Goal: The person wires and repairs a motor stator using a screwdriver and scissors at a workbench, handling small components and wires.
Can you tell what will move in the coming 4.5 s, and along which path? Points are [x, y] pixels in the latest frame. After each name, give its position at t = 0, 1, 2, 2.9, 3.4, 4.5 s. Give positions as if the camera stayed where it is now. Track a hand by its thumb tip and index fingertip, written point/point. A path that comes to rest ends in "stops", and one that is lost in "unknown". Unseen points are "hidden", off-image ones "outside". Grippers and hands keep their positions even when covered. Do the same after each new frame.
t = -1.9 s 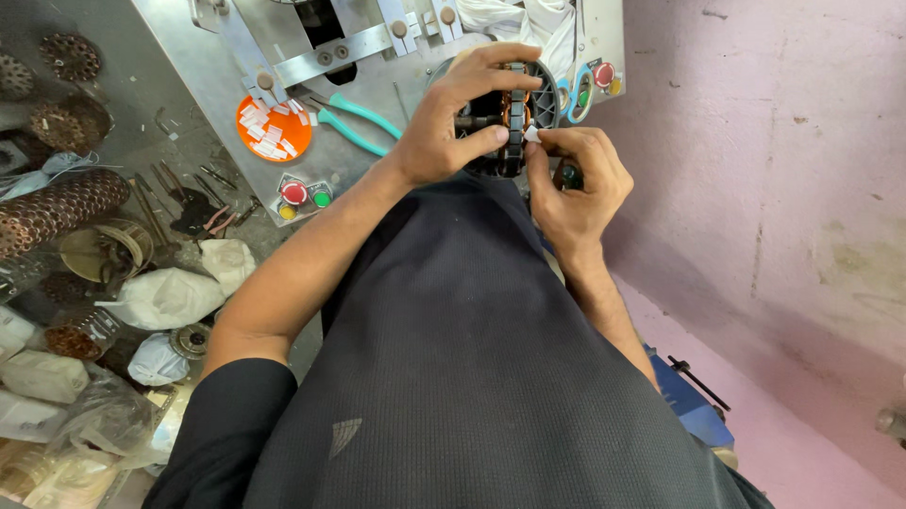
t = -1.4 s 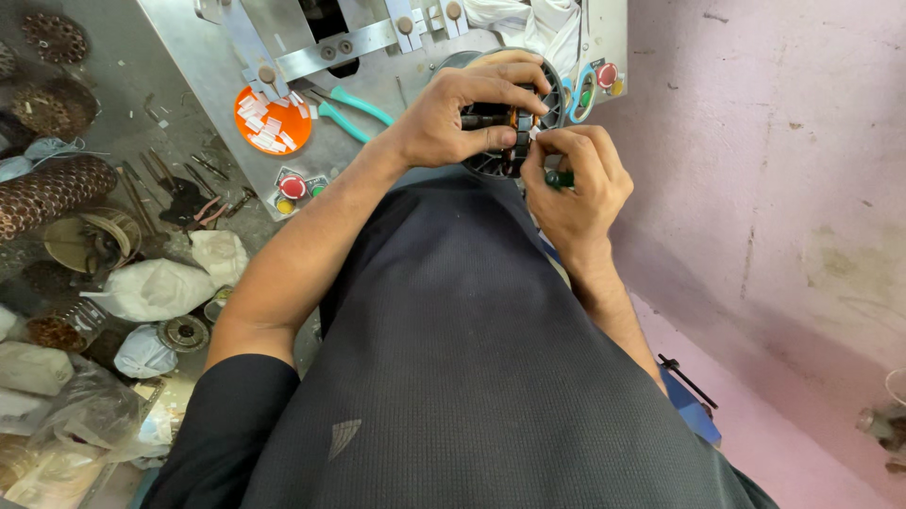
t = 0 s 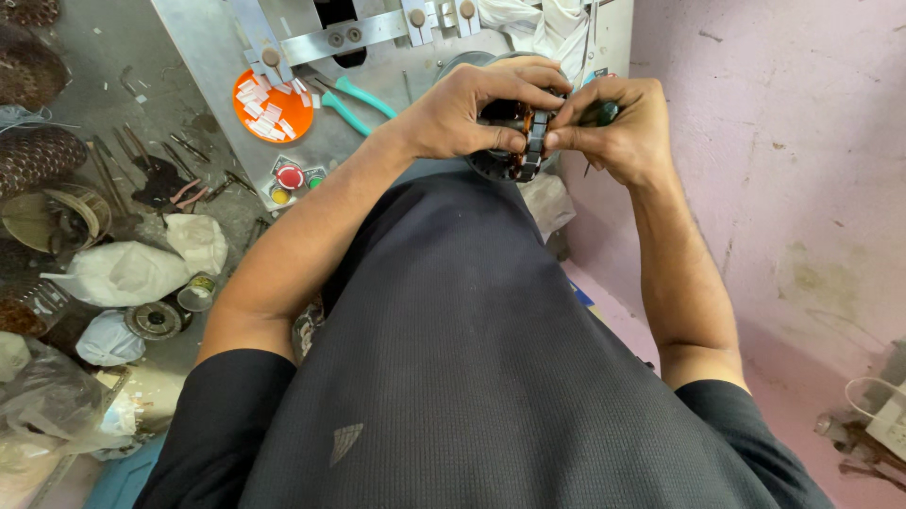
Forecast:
green-handled screwdriver: [603, 119] [635, 153] [621, 156] [635, 132] [674, 130] [576, 139]
copper-wound stator with shaft: [535, 136] [541, 120] [552, 130] [548, 131] [535, 104] [535, 104]
left hand: [523, 159]/[558, 104] [520, 164]/[560, 68] [528, 123]/[559, 96] [545, 120]/[551, 77] [338, 114]/[333, 103] [511, 123]/[509, 111]
right hand: [545, 133]/[562, 122] [610, 145]/[677, 135] [585, 149]/[654, 146] [596, 129]/[668, 125] [635, 124]/[712, 97] [534, 120]/[544, 115]

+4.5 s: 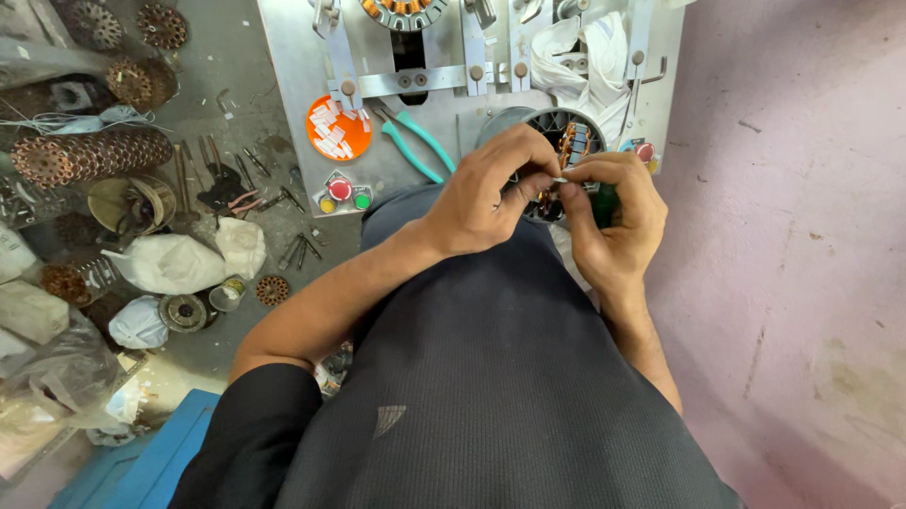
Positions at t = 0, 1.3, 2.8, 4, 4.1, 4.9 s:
green-handled screwdriver: [602, 205] [616, 206] [609, 220] [603, 208] [609, 196] [620, 181]
copper-wound stator with shaft: [572, 153] [572, 153] [572, 153] [564, 168] [562, 171] [564, 178]
small white insulation piece: [559, 180] [582, 174] [577, 186] [573, 181] hidden hidden
left hand: [550, 179]/[551, 168] [449, 66]/[419, 8] unknown
right hand: [569, 182]/[578, 179] [583, 180]/[597, 173] [578, 192]/[590, 189] [575, 187]/[582, 183] stops

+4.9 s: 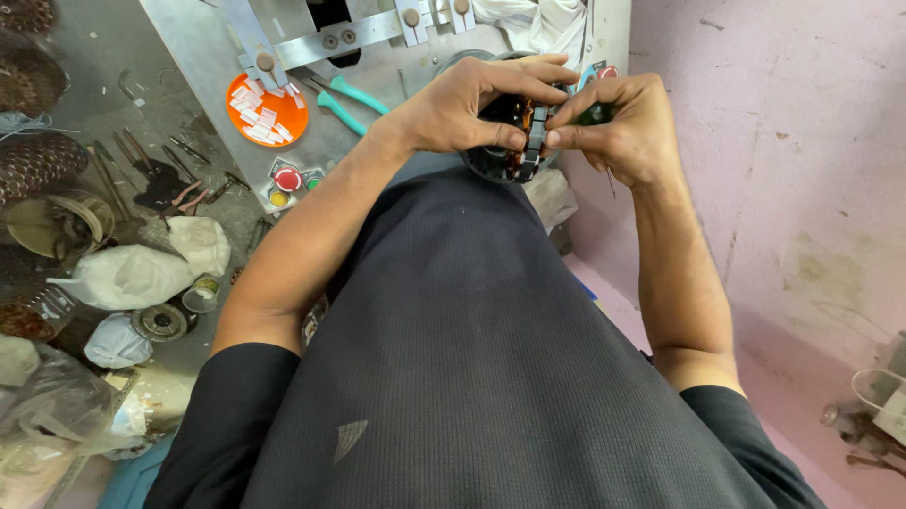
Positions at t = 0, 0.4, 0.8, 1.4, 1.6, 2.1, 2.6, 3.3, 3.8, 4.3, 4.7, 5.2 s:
green-handled screwdriver: [596, 119] [591, 122] [635, 131] [611, 194] [587, 205] [653, 151] [657, 116] [633, 137] [626, 98] [630, 123] [635, 145] [641, 177]
copper-wound stator with shaft: [535, 133] [533, 133] [536, 132] [537, 133] [536, 136] [538, 137] [543, 136] [540, 134] [571, 96] stops
left hand: [523, 159]/[564, 100] [519, 156]/[560, 93] [532, 184]/[578, 57] [531, 142]/[563, 101] [534, 148]/[561, 114] [535, 133]/[563, 109] [543, 134]/[565, 106] [542, 126]/[563, 96] [343, 108]/[330, 98] [336, 111]/[327, 113] [328, 112]/[318, 114] [320, 121]/[308, 110]
right hand: [548, 135]/[561, 124] [543, 135]/[559, 115] [647, 128]/[668, 102] [578, 171]/[653, 195] [570, 173]/[610, 223] [604, 138]/[689, 142] [607, 111]/[692, 88] [601, 126]/[669, 125] [600, 85]/[604, 84] [594, 79]/[586, 84] [595, 75]/[586, 81] [634, 138]/[662, 123]

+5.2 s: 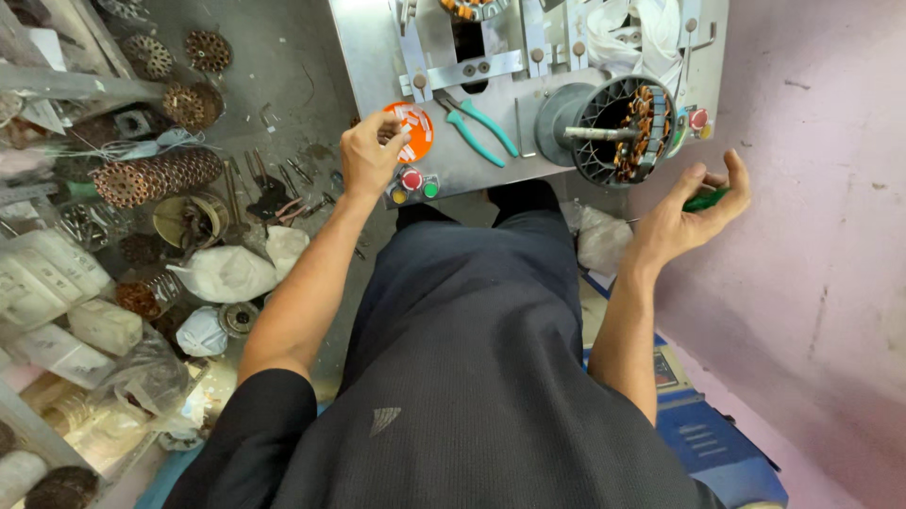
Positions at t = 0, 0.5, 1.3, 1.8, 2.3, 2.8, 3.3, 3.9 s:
green-handled screwdriver: [699, 202] [534, 160] [529, 148] [542, 125] [614, 137] [655, 163] [646, 167] [619, 182]
copper-wound stator with shaft: [644, 133] [644, 133] [644, 133] [644, 133] [644, 133] [644, 133] [590, 139] [592, 144]
small white insulation piece: [403, 129] [479, 155] [426, 136] [490, 123] [574, 106] [608, 136] [616, 134] [610, 140]
left hand: [407, 133]/[399, 122] [477, 169]/[472, 152] [427, 141]/[418, 131] [479, 126]/[482, 108] [563, 107]/[566, 94] [593, 139]/[594, 116] [589, 140]/[621, 107] [591, 152]/[612, 118]
right hand: [695, 166]/[723, 154] [493, 165]/[495, 153] [498, 142]/[500, 139] [500, 126]/[502, 118] [579, 113]/[591, 101] [620, 139]/[629, 133] [618, 141]/[632, 135] [610, 151]/[621, 142]

